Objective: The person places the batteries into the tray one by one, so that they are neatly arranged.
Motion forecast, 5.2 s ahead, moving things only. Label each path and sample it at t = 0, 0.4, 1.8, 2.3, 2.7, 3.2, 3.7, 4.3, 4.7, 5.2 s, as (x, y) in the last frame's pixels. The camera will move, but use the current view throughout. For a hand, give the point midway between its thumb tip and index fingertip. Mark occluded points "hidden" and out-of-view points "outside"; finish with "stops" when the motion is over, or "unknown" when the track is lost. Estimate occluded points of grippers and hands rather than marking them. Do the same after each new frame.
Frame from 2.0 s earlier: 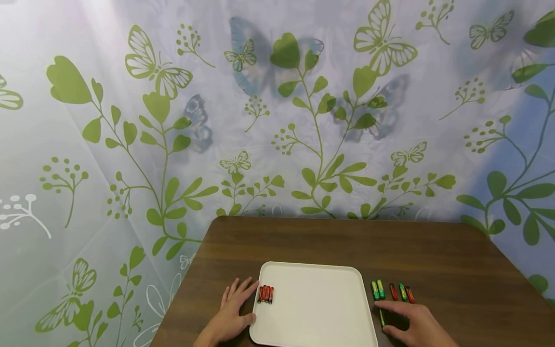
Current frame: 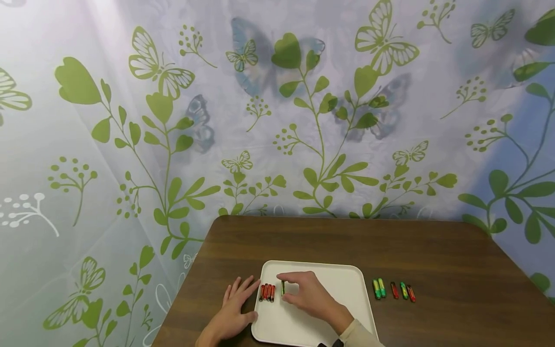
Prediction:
red and black battery: (411, 293) (411, 293) (411, 293) (411, 293) (411, 293) (411, 293) (411, 293) (409, 289) (387, 284) (352, 280)
right hand: (284, 289) (278, 293) (323, 294) (364, 296) (395, 297) (411, 294) (412, 296) (411, 291) (389, 286) (353, 281)

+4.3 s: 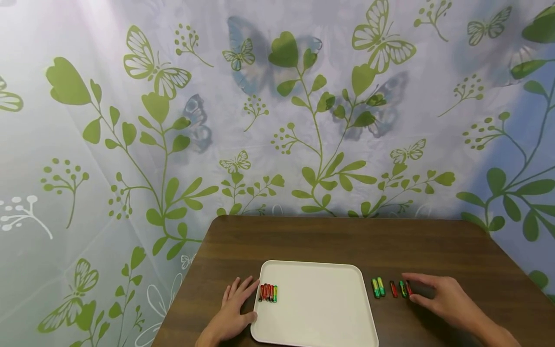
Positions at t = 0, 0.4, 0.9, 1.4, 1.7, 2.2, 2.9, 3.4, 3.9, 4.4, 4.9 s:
red and black battery: (408, 288) (386, 283) (350, 279) (317, 284) (307, 286) (294, 287) (282, 293) stops
right hand: (410, 290) (388, 285) (352, 281) (320, 286) (309, 287) (296, 287) (282, 295) (281, 295) (306, 286) (340, 287) (375, 289)

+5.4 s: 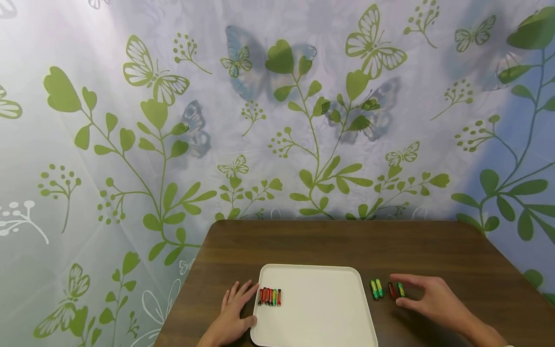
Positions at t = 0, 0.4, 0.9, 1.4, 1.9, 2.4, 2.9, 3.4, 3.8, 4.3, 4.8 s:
small green and yellow battery: (401, 290) (401, 290) (400, 290) (398, 286) (373, 281) (340, 280) (319, 286) (305, 290) (292, 293) (285, 295) (282, 296)
right hand: (397, 292) (403, 293) (403, 292) (401, 287) (375, 282) (342, 281) (323, 287) (309, 291) (294, 295) (287, 296) (283, 297)

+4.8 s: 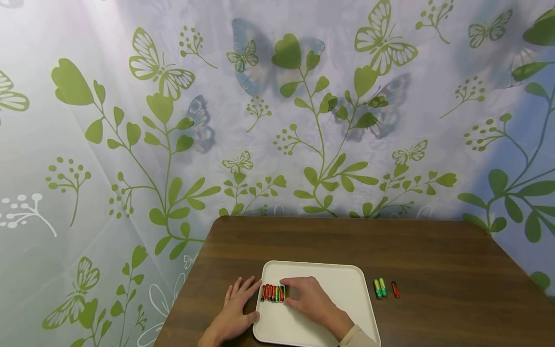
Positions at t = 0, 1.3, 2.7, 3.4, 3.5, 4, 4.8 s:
red and black battery: (395, 289) (395, 289) (395, 289) (395, 289) (396, 289) (396, 287) (361, 274)
right hand: (286, 294) (327, 286) (385, 283) (394, 288) (395, 289) (396, 289) (361, 275)

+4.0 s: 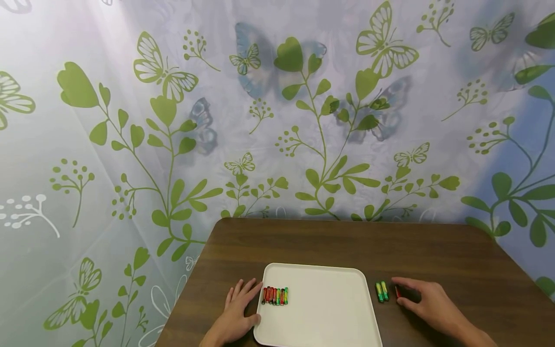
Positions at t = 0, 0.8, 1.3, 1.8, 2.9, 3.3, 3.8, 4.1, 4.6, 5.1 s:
red and black battery: (398, 291) (362, 278) (329, 276) (312, 281) (290, 294) stops
right hand: (398, 293) (362, 278) (331, 277) (314, 283) (290, 297) (301, 292) (330, 288) (351, 288) (379, 292) (383, 292)

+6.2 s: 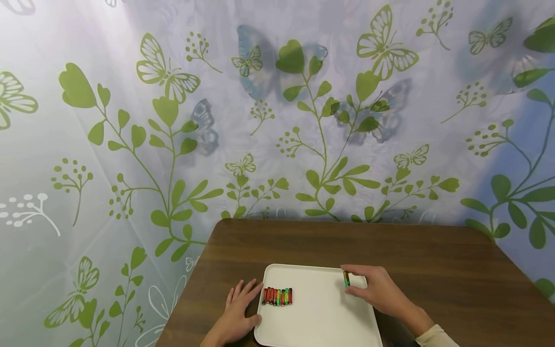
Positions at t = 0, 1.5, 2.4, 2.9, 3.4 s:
large green and yellow battery: (347, 280) (295, 294) stops
large green and yellow battery: (379, 292) (379, 292) (379, 292) (379, 292) (369, 285)
right hand: (347, 280) (297, 296) (355, 286) (378, 292) (371, 285)

